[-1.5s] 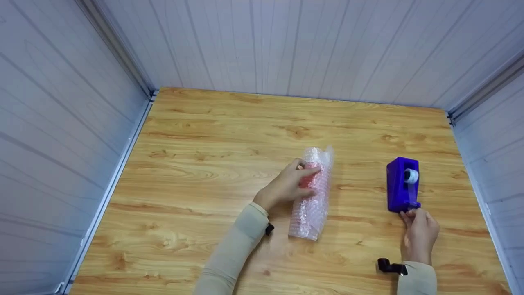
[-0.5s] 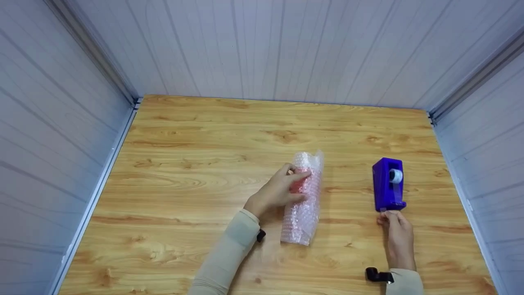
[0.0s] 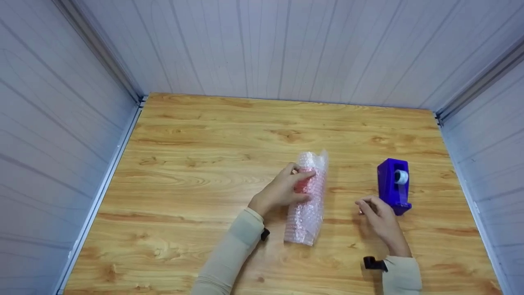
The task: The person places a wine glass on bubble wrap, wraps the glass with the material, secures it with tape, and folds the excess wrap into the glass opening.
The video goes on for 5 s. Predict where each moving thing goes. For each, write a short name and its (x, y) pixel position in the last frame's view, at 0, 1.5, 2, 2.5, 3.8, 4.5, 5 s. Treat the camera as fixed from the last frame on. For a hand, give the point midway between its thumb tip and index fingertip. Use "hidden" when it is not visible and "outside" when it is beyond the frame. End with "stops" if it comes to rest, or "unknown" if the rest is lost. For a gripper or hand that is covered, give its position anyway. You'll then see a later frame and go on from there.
red glass in bubble wrap: (306, 197) (308, 199) (308, 198) (307, 198) (307, 198) (318, 180) (321, 182)
left hand: (310, 183) (311, 184) (312, 184) (311, 184) (300, 177) (303, 170) (305, 181)
right hand: (356, 202) (307, 183) (312, 180) (318, 177) (314, 183) (324, 174) (325, 185)

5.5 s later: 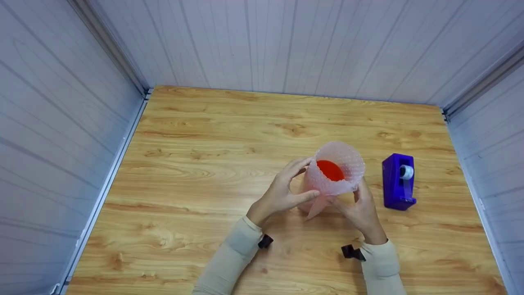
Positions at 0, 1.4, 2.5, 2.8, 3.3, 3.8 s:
red glass in bubble wrap: (330, 177) (324, 182) stops
left hand: (314, 175) (313, 187) (313, 188) (312, 187) (311, 181) (316, 178)
right hand: (333, 180) (332, 191) (329, 191) (326, 192) (321, 194) (321, 194)

